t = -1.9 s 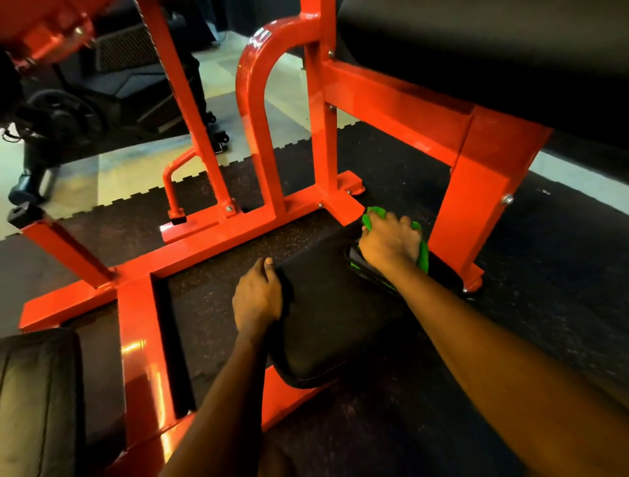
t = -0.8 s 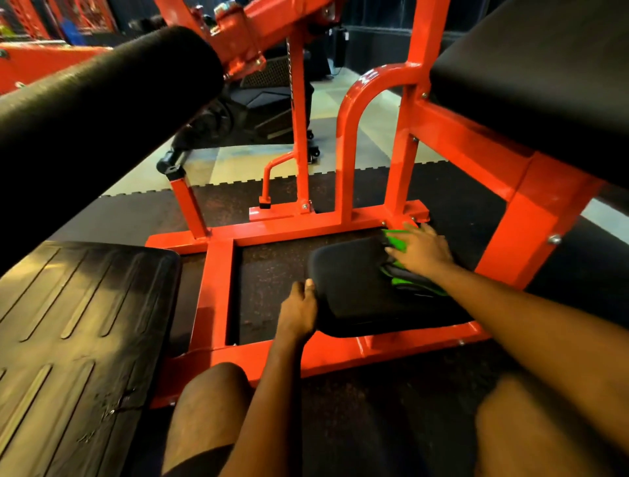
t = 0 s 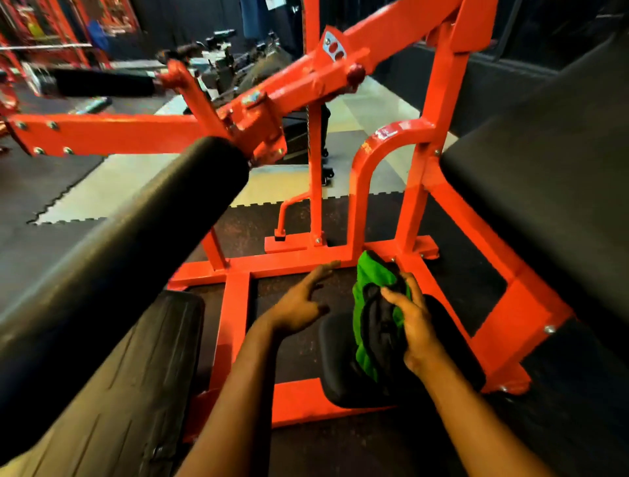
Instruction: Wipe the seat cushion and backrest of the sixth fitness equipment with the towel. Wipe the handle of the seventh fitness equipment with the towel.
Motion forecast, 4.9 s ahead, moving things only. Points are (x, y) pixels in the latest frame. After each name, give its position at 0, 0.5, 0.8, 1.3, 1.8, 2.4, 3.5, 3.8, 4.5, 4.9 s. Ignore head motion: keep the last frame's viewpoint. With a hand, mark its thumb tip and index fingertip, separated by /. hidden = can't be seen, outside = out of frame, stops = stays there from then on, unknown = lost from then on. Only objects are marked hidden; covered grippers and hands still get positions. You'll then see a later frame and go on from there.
green and black towel: (378, 317) (348, 188) outside hidden hidden hidden (168, 166) (123, 183) (197, 170) (171, 186)
left hand: (321, 314)/(336, 272) (288, 148)/(295, 144) outside unknown
right hand: (375, 295)/(378, 280) (377, 133)/(366, 137) outside unknown

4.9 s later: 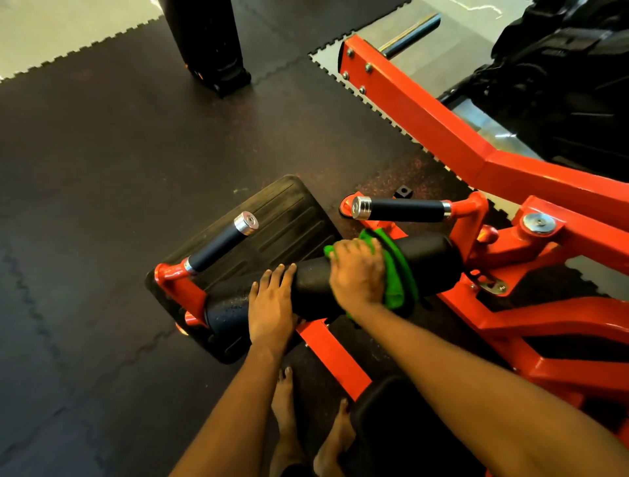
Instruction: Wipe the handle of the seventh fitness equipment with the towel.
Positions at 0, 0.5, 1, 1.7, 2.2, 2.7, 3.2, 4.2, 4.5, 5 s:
green and black towel: (381, 273) (432, 267) (323, 286) (233, 298) (296, 288) (262, 298) (216, 302) (217, 300) (217, 302) (244, 302)
left hand: (303, 313)/(290, 260) (302, 313)/(289, 260) (279, 304)/(267, 268) (258, 292)/(246, 277) (313, 283)/(302, 269) (289, 284)/(274, 277) (231, 310)/(224, 291) (224, 305)/(219, 286) (227, 301)/(220, 288) (275, 284)/(267, 272)
right hand: (335, 257)/(336, 253) (403, 241)/(407, 235) (337, 245)/(334, 245) (397, 247)/(398, 241) (397, 248)/(399, 241) (396, 249)/(398, 241) (396, 248)/(398, 241) (396, 251)/(397, 241) (401, 262)/(401, 245) (403, 287)/(406, 266)

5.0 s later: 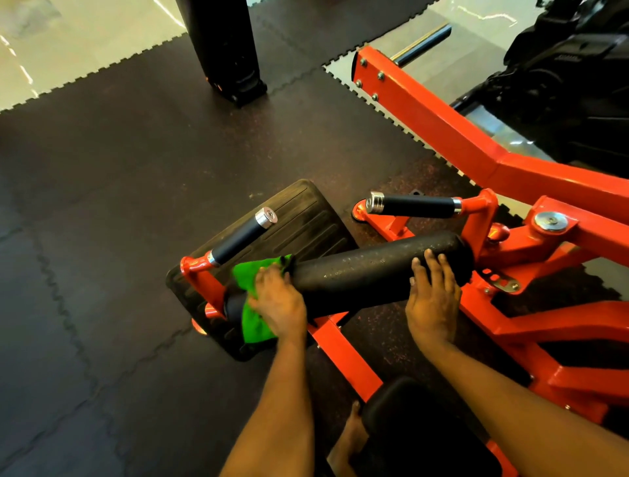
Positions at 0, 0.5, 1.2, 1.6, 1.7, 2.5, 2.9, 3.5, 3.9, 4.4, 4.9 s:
green and black towel: (261, 295) (247, 304) (289, 290) (342, 285) (341, 284) (426, 266) (377, 273) (335, 278) (439, 258) (373, 272) (423, 260)
left hand: (291, 279)/(283, 268) (273, 290)/(266, 277) (321, 279)/(314, 264) (288, 284)/(282, 260) (278, 294)/(268, 270) (281, 303)/(268, 274) (280, 303)/(267, 275) (281, 304)/(268, 276) (285, 314)/(269, 286) (290, 318)/(272, 310) (288, 312)/(258, 296)
right hand: (415, 283)/(418, 263) (414, 285)/(417, 264) (415, 279)/(416, 259) (390, 275)/(391, 256) (341, 277)/(345, 253) (399, 265)/(400, 242) (365, 281)/(351, 254) (312, 290)/(304, 261) (424, 258)/(416, 237) (356, 286)/(345, 257) (390, 258)/(388, 240)

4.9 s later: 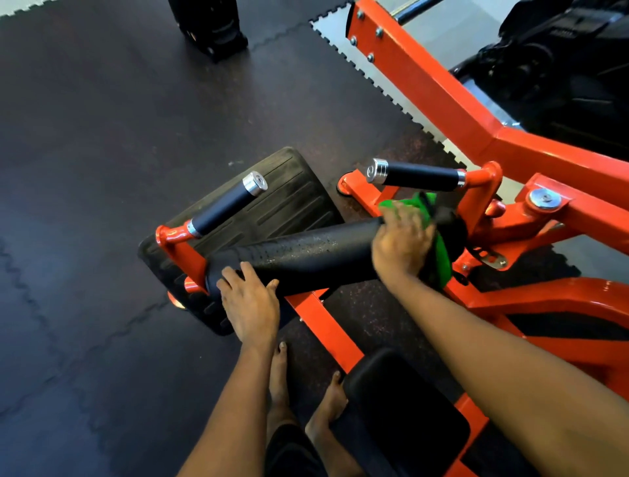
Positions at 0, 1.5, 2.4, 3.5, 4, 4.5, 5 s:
green and black towel: (418, 236) (312, 260) (288, 266) (226, 275) (230, 269) (285, 263) (222, 275)
left hand: (276, 287)/(243, 271) (348, 251)/(324, 228) (314, 262)/(300, 243) (255, 267)/(242, 252) (238, 279)/(227, 258) (274, 273)/(273, 246) (228, 274)/(218, 253)
right hand: (385, 233)/(383, 214) (394, 227)/(400, 214) (394, 225)/(399, 213) (392, 218)/(396, 214) (395, 218)/(396, 214) (396, 218)/(397, 214) (399, 247)/(409, 228)

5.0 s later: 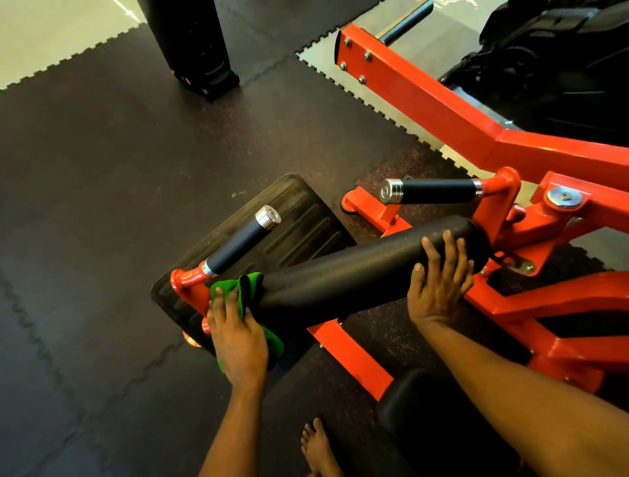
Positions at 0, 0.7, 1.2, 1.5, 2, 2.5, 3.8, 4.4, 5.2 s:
green and black towel: (241, 313) (245, 317) (252, 310) (364, 282) (293, 298) (337, 288) (447, 251) (414, 259) (428, 255)
left hand: (246, 311)/(234, 290) (278, 302)/(265, 289) (260, 313)/(251, 294) (366, 295)/(370, 265) (311, 303)/(302, 279) (291, 288)/(282, 268) (282, 319)/(269, 279) (282, 317)/(270, 277) (271, 323)/(247, 306)
right hand: (420, 264)/(427, 242) (446, 246)/(460, 233) (445, 248)/(460, 233) (446, 248)/(462, 233) (443, 248)/(459, 234) (432, 248)/(448, 233) (441, 259)/(434, 228) (413, 283)/(400, 242) (389, 245)/(392, 231)

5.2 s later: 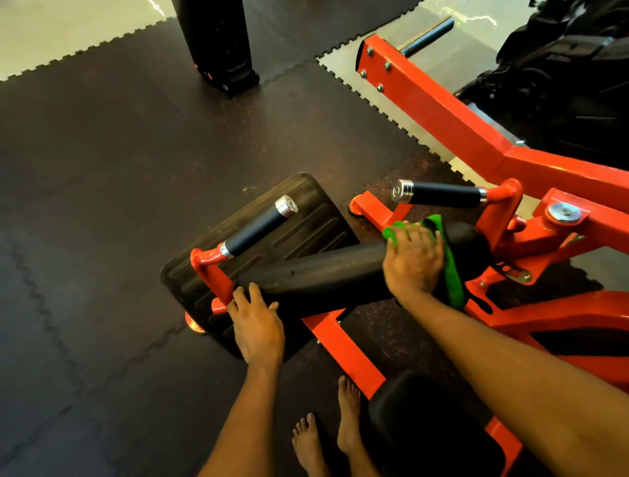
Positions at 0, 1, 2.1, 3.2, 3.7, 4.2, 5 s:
green and black towel: (430, 256) (338, 275) (295, 285) (317, 283) (283, 293) (328, 283) (414, 261)
left hand: (277, 308)/(256, 289) (250, 323)/(249, 288) (311, 285)/(305, 260) (336, 286)/(330, 256) (310, 297)/(303, 265) (272, 296)/(264, 270) (271, 294)/(265, 262)
right hand: (394, 243)/(398, 231) (307, 270)/(310, 255) (412, 249)/(419, 234) (417, 291)/(432, 266) (417, 290)/(430, 267) (319, 281)/(325, 253) (395, 259)/(395, 239)

